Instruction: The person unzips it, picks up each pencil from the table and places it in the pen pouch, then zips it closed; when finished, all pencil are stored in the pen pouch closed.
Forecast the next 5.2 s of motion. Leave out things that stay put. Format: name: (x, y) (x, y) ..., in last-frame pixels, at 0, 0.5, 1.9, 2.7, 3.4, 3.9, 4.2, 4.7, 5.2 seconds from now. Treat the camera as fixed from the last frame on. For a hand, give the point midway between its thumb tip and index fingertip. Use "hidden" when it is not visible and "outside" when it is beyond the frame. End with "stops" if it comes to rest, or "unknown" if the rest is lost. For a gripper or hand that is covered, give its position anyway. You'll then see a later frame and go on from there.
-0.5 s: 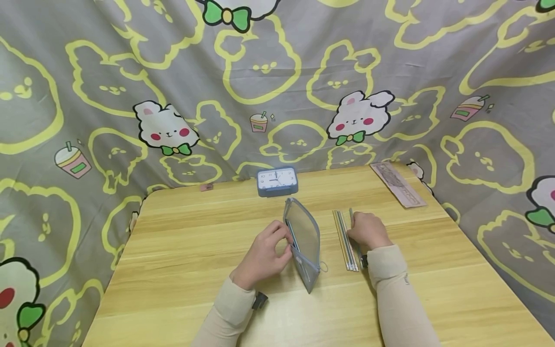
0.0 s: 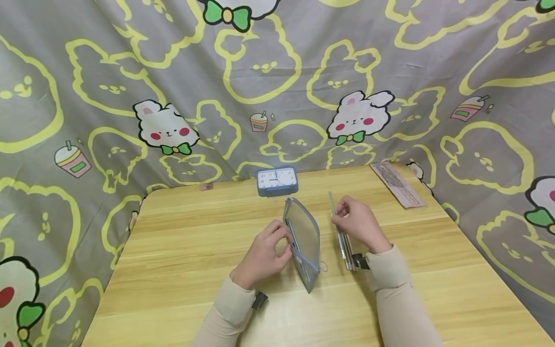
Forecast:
teal pencil: (339, 227) (304, 237) (303, 238) (300, 246) hidden hidden hidden hidden hidden
yellow pencil: (349, 240) (349, 240) (349, 240) (349, 240) (349, 240) (349, 240) (353, 243) (351, 234) (337, 235)
right hand: (338, 218) (303, 226) (302, 227) (301, 228) (351, 218) (349, 231) (350, 234) (352, 225) (337, 219)

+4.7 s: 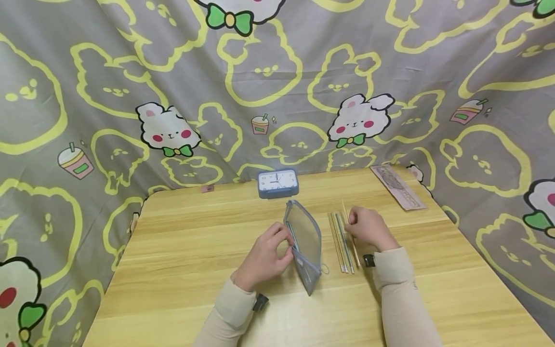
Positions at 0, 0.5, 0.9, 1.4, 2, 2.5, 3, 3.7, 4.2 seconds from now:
yellow pencil: (351, 236) (337, 237) (314, 235) (304, 239) (303, 242) (302, 242) (299, 244) hidden hidden
right hand: (352, 227) (338, 221) (315, 226) (306, 233) (302, 233) (302, 232) (301, 231) (351, 229) (345, 235)

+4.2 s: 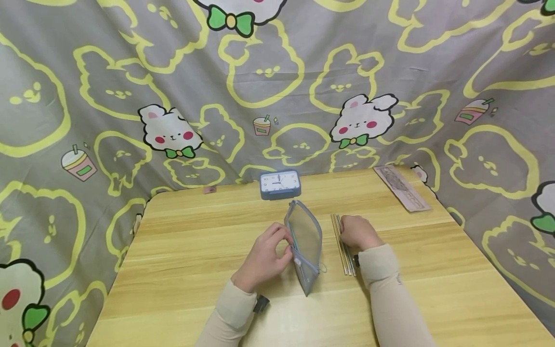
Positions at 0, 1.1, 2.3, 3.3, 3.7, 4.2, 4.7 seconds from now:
teal pencil: (349, 246) (314, 240) (310, 246) hidden hidden hidden hidden
yellow pencil: (343, 245) (343, 245) (343, 245) (343, 245) (343, 245) (344, 246) (340, 230)
right hand: (348, 237) (314, 231) (306, 233) (317, 224) (349, 224) (343, 235) (340, 221)

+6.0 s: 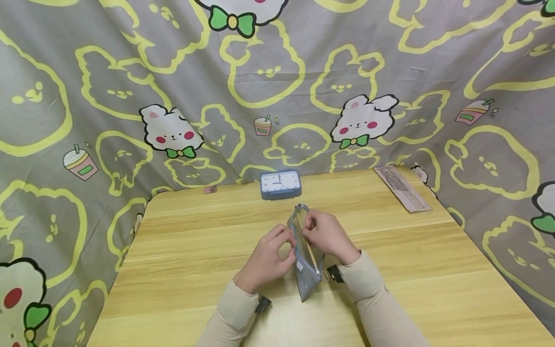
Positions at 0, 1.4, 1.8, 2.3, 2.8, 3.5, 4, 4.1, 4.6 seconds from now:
yellow pencil: (338, 245) (338, 245) (333, 248) (325, 242) (311, 245) (312, 245) (309, 246) stops
right hand: (307, 233) (342, 235) (331, 235) (323, 230) (312, 236) stops

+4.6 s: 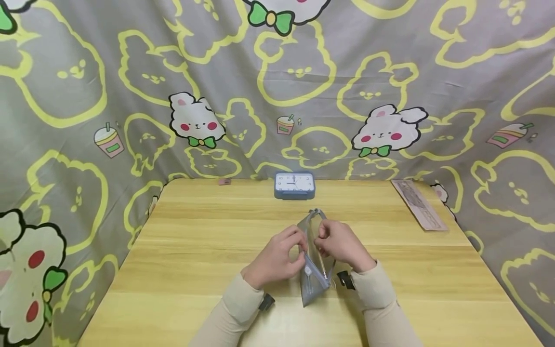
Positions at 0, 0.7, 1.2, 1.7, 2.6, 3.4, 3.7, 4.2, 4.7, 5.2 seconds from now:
gray mesh zipper pen pouch: (315, 258) (319, 257) (318, 261) (311, 254) (312, 248) (315, 253) (313, 248) (316, 248) stops
left hand: (304, 254) (303, 254) (304, 256) (285, 237) (275, 251) (274, 254) (275, 255) stops
right hand: (322, 243) (342, 224) (334, 232) (348, 229) (358, 238) (364, 251) (308, 271) (279, 270) (280, 266) (286, 263)

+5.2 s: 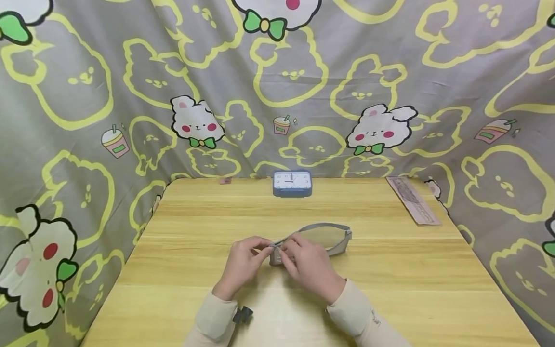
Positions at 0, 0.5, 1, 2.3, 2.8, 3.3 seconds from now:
gray mesh zipper pen pouch: (313, 240) (304, 248) (303, 246) (304, 250) (303, 248) (302, 237)
left hand: (274, 250) (272, 251) (262, 245) (262, 238) (278, 262) (277, 252)
right hand: (281, 254) (309, 246) (358, 235) (338, 246) (334, 242) (331, 248)

